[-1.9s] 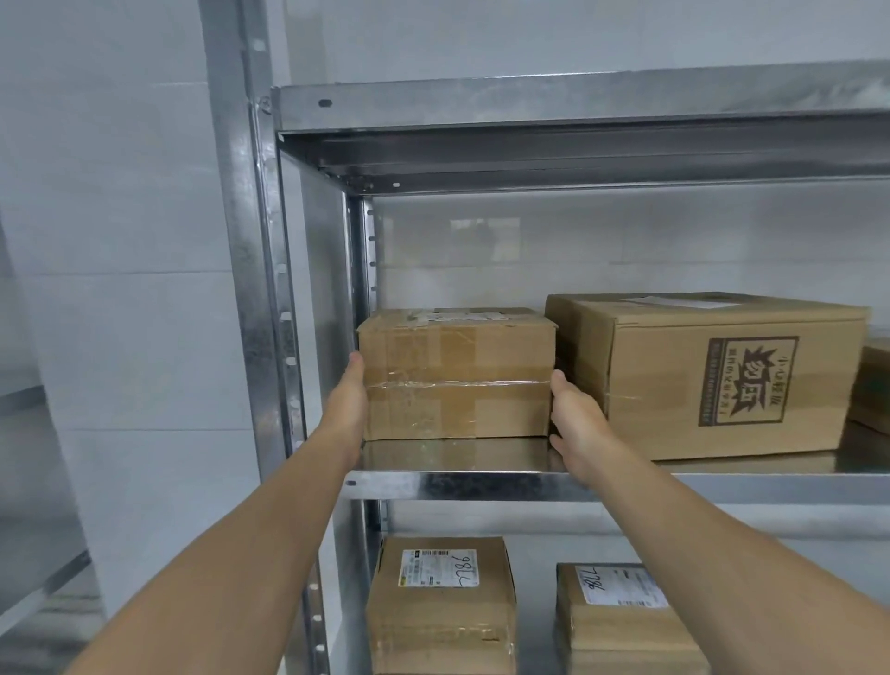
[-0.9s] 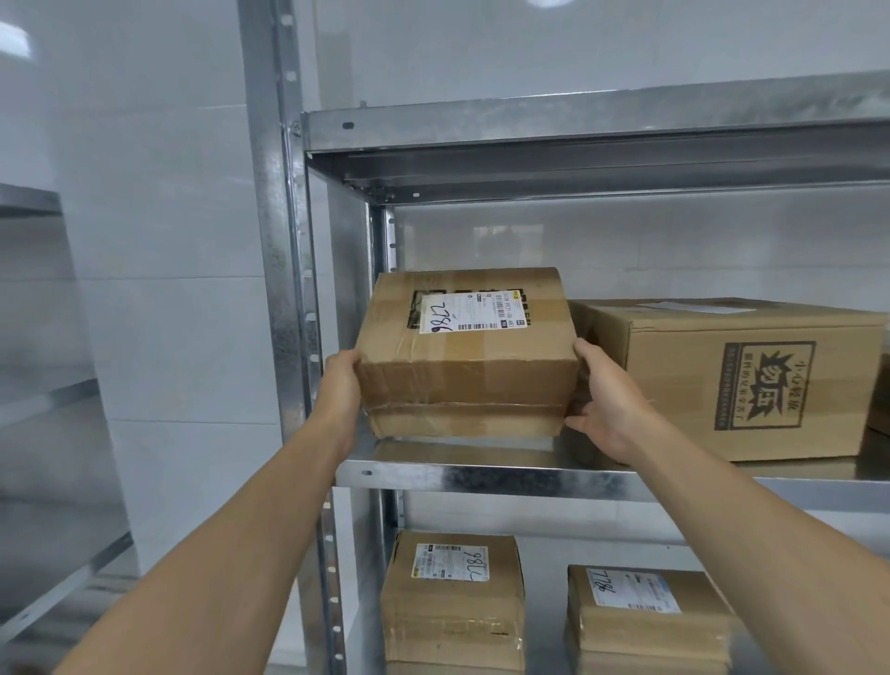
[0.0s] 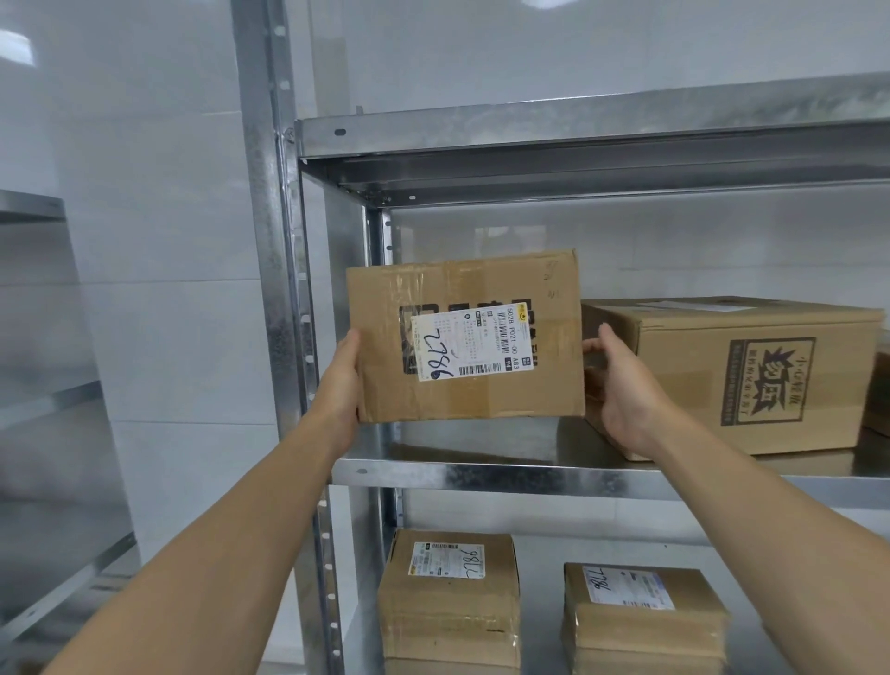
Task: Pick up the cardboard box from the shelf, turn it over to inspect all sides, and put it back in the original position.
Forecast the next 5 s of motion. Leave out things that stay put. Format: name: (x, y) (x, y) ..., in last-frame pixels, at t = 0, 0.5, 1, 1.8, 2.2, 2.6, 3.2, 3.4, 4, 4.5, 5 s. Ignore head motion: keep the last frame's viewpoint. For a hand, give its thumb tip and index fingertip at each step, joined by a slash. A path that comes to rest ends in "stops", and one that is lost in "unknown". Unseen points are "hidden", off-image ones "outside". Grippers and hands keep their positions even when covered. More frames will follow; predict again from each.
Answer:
small taped cardboard box labeled 2786: (466, 338) (473, 331) (476, 320) (485, 320) (468, 361) (469, 359) (472, 345) (460, 343) (478, 350) (472, 337) (476, 368)
left hand: (354, 327)/(381, 329) (337, 308)/(368, 309) (347, 321)/(386, 323) (342, 318)/(374, 318) (335, 312)/(379, 323) (336, 314)/(373, 319) (335, 308)/(344, 303) (345, 293)/(362, 294) (395, 260)/(432, 300) (390, 283)/(420, 308) (396, 319)/(419, 328)
right hand: (595, 326)/(574, 355) (607, 305)/(567, 337) (585, 312)/(555, 329) (588, 326)/(560, 337) (609, 297)/(569, 330) (591, 306)/(555, 322) (589, 353)/(568, 360) (571, 381)/(566, 348) (534, 377)/(511, 385) (524, 336)/(505, 353) (522, 337)/(505, 349)

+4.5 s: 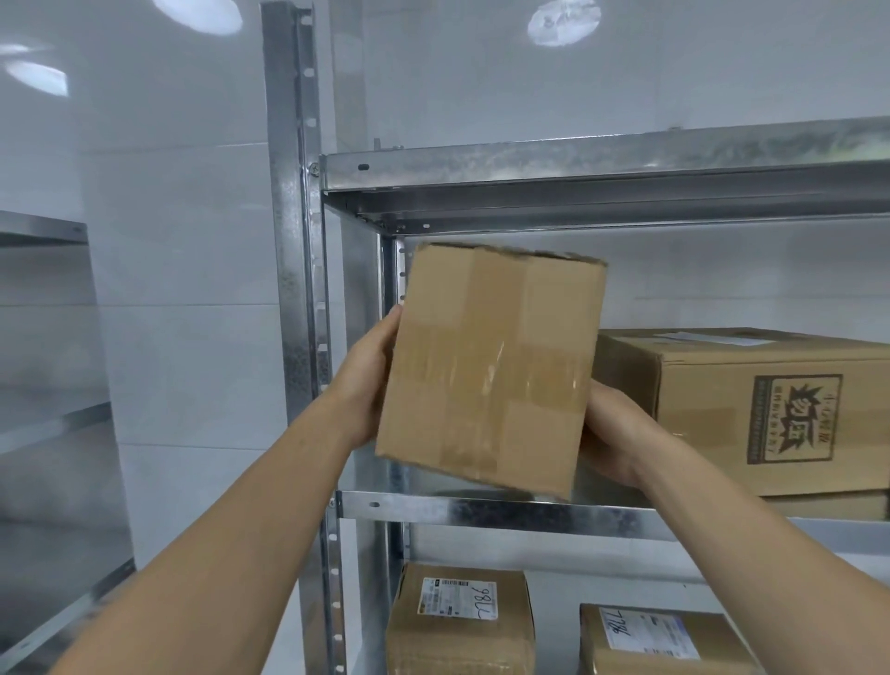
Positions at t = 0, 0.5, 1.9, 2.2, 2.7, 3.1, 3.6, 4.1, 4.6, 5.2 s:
small taped cardboard box labeled 2786: (492, 370) (496, 402) (471, 386) (484, 382) (512, 397) (532, 362) (492, 400) (488, 427) (484, 430) (488, 395)
left hand: (411, 315)/(441, 340) (415, 350)/(438, 360) (390, 322)/(430, 324) (400, 322)/(427, 323) (434, 339)/(448, 311) (387, 375)/(403, 392) (385, 369)/(406, 371) (409, 358)/(415, 369) (409, 369)/(402, 380) (404, 355)/(404, 361)
right hand: (544, 369)/(524, 385) (543, 370)/(526, 383) (568, 348)/(539, 338) (570, 336)/(548, 346) (602, 284)/(583, 326) (658, 316)/(622, 326) (613, 405)/(581, 388) (563, 362)/(565, 392) (555, 378)/(560, 391) (563, 362)/(559, 365)

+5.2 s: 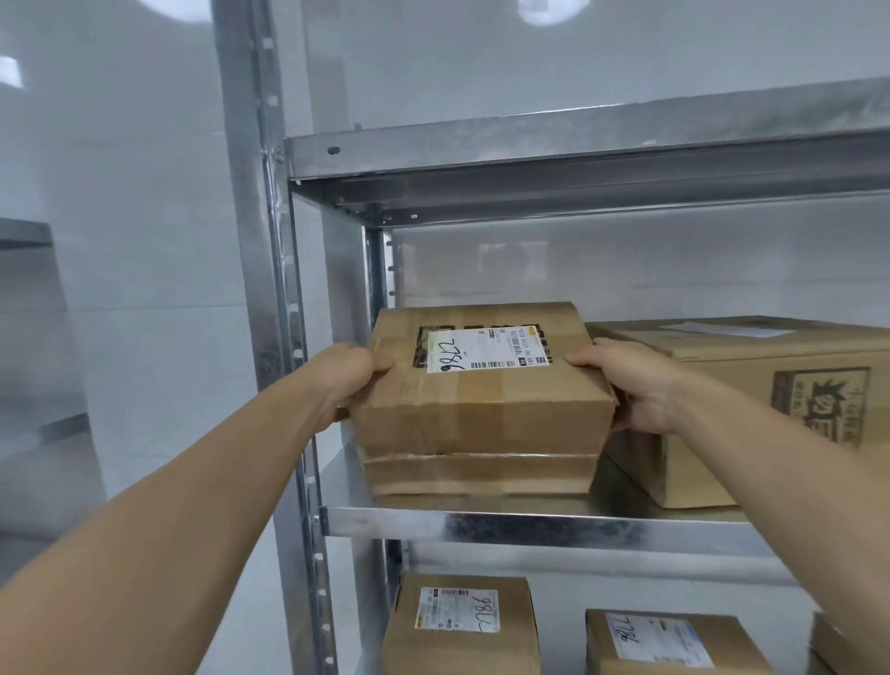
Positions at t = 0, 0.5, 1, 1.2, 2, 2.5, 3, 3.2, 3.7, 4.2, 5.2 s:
small taped cardboard box labeled 2786: (481, 399) (480, 389) (485, 423) (485, 423) (491, 416) (486, 380) (466, 402) (467, 402) (475, 405) (477, 407) (480, 377)
left hand: (389, 358)/(389, 364) (373, 341)/(373, 356) (399, 326)/(406, 350) (410, 340)/(413, 354) (365, 322)/(407, 349) (360, 342)/(376, 344) (396, 275)/(395, 283) (400, 285)/(394, 289) (414, 298)/(412, 308) (408, 304)/(421, 309) (393, 300)/(404, 318)
right hand: (562, 361)/(558, 364) (601, 318)/(582, 350) (562, 337)/(562, 362) (561, 347)/(564, 363) (566, 338)/(567, 350) (605, 364)/(579, 374) (544, 349)/(532, 375) (549, 312)/(535, 338) (517, 300)/(530, 321) (523, 311)/(529, 327) (590, 297)/(571, 317)

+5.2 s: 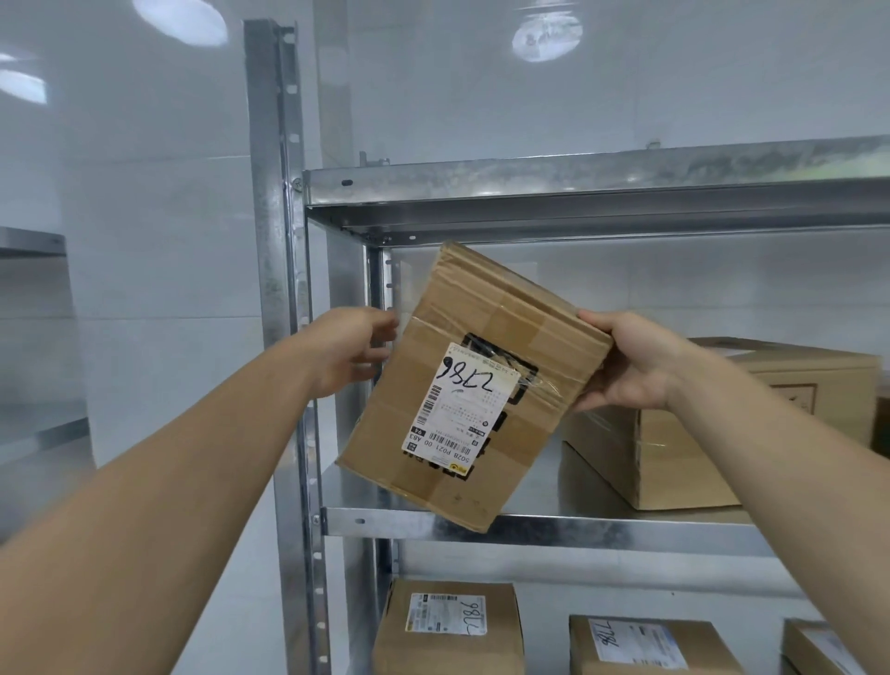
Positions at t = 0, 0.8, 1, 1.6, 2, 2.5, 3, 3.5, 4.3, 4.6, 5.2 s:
small taped cardboard box labeled 2786: (473, 387) (495, 393) (500, 438) (495, 452) (497, 409) (475, 363) (476, 406) (478, 402) (479, 402) (483, 385) (469, 403)
left hand: (395, 316)/(404, 332) (389, 314)/(422, 375) (428, 348)/(428, 388) (444, 390)/(439, 407) (443, 380)/(440, 386) (419, 383)/(410, 363) (387, 356)/(412, 405) (433, 291)/(419, 311) (421, 279)/(422, 310) (389, 357)/(398, 386) (370, 363)/(375, 369)
right hand: (571, 318)/(554, 335) (576, 342)/(571, 370) (563, 340)/(550, 383) (522, 391)/(527, 408) (531, 378)/(529, 381) (560, 321)/(547, 343) (581, 327)/(552, 354) (522, 284)/(539, 327) (532, 313)/(541, 324) (583, 323)/(575, 324) (588, 391)/(557, 389)

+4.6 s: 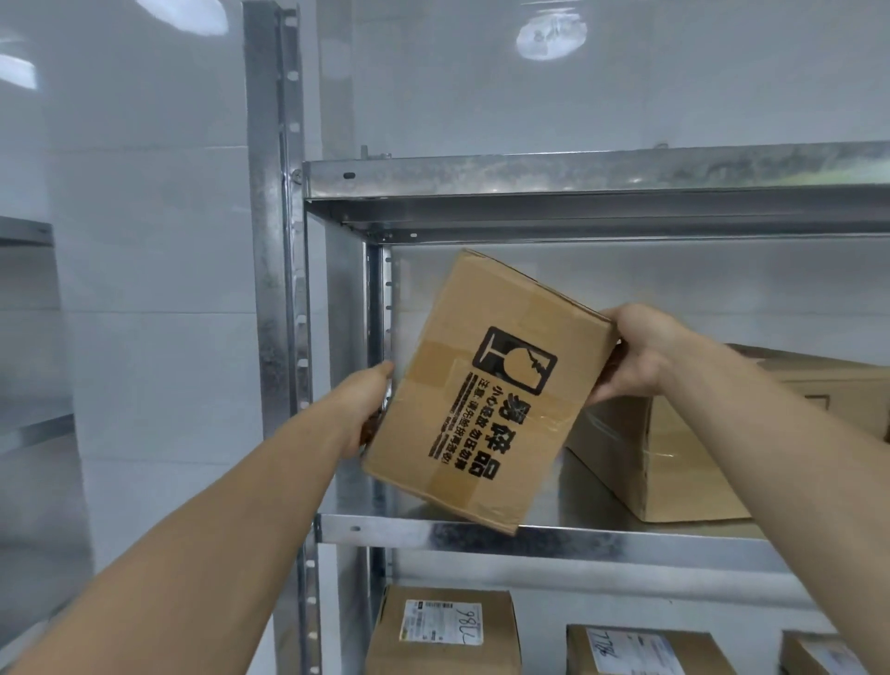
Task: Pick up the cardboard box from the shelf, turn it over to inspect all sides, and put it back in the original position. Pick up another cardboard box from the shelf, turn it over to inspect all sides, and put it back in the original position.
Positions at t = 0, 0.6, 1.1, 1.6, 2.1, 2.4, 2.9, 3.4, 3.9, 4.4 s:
small taped cardboard box labeled 2786: (489, 391) (474, 408) (459, 441) (460, 441) (467, 402) (468, 402) (465, 431) (457, 429) stops
left hand: (389, 358)/(398, 389) (370, 365)/(374, 370) (388, 359)/(379, 370) (389, 367)/(380, 371) (386, 354)/(392, 364) (364, 341)/(386, 363) (340, 374)/(373, 392) (340, 379)/(360, 402) (343, 370)/(370, 390) (389, 295)/(395, 299)
right hand: (592, 328)/(585, 328) (595, 398)/(563, 395) (529, 354)/(555, 384) (530, 372)/(548, 387) (557, 339)/(550, 362) (589, 329)/(548, 359) (586, 369)/(549, 388) (564, 378)/(528, 401) (555, 374)/(524, 396) (575, 308)/(571, 333)

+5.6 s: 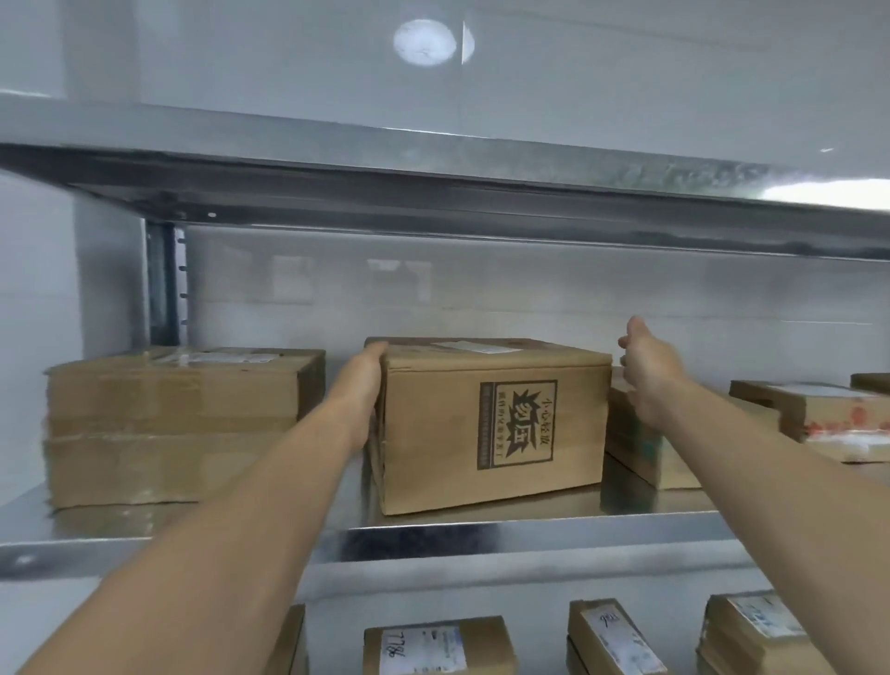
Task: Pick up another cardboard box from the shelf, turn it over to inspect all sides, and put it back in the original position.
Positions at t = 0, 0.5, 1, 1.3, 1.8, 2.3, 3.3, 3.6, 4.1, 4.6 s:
large cardboard box with starburst print, labeled 8825: (488, 425) (490, 425) (490, 423) (489, 394) (488, 369) (484, 381) (483, 380) (484, 352) (487, 383) (489, 392)
left hand: (386, 343)/(403, 367) (385, 348)/(401, 367) (389, 339)/(405, 362) (378, 350)/(398, 346) (377, 355)/(405, 356) (359, 318)/(396, 336) (359, 330)/(385, 347) (356, 313)/(389, 327) (374, 323)/(406, 343) (363, 349)/(391, 362)
right hand: (636, 322)/(628, 344) (593, 352)/(592, 377) (592, 345)/(570, 379) (588, 355)/(588, 366) (600, 326)/(571, 351) (582, 333)/(566, 347) (583, 338)/(584, 361) (613, 311)/(575, 336) (618, 309)/(569, 345) (606, 312)/(566, 353)

